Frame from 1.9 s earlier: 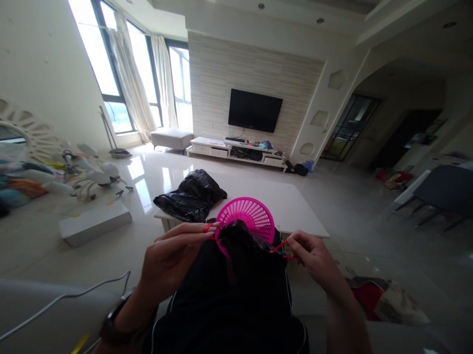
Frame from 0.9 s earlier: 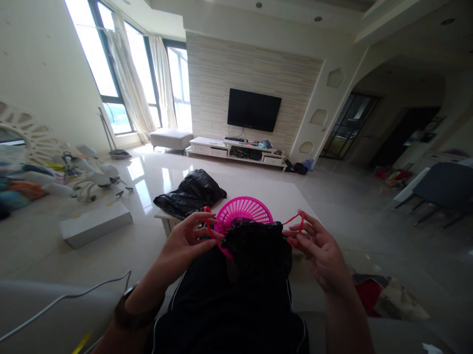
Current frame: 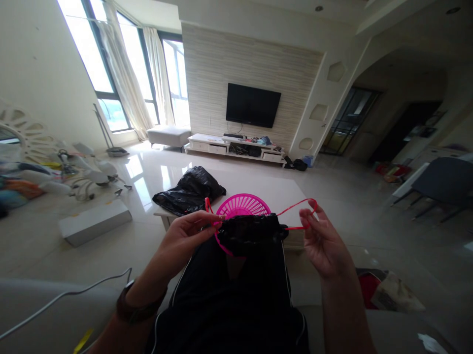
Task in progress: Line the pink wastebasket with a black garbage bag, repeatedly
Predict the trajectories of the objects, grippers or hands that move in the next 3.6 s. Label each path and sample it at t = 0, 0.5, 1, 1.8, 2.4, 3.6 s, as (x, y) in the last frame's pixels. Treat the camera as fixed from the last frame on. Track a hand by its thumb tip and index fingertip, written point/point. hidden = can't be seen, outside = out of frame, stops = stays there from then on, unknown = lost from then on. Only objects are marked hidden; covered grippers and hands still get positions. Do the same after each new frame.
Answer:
black garbage bag with red drawstring: (253, 238) (254, 239) (251, 240) (249, 242) (245, 241) (239, 246)
left hand: (220, 228)/(220, 218) (222, 233)/(217, 211) (205, 240)/(201, 224) (209, 253)/(217, 251) (209, 240)/(209, 224) (233, 223)/(232, 205)
right hand: (307, 214)/(311, 202) (316, 219)/(320, 209) (306, 225)/(305, 233) (300, 244)/(301, 251) (287, 212)/(283, 212) (241, 239)/(245, 240)

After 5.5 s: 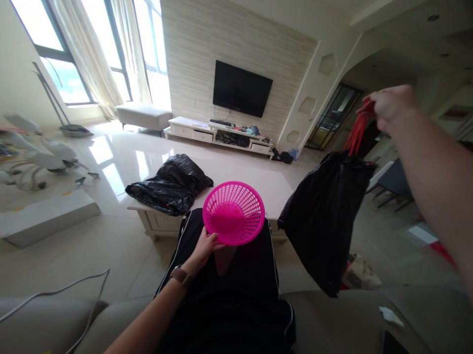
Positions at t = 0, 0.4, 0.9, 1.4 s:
black garbage bag with red drawstring: (327, 216) (304, 175) (290, 190) (298, 220)
left hand: (220, 235)/(215, 225) (221, 232)/(216, 223) (221, 230)/(217, 222) (222, 225)/(217, 218)
right hand: (374, 91)/(368, 101) (370, 105)/(370, 107) (347, 161)/(347, 165) (343, 210)/(342, 207)

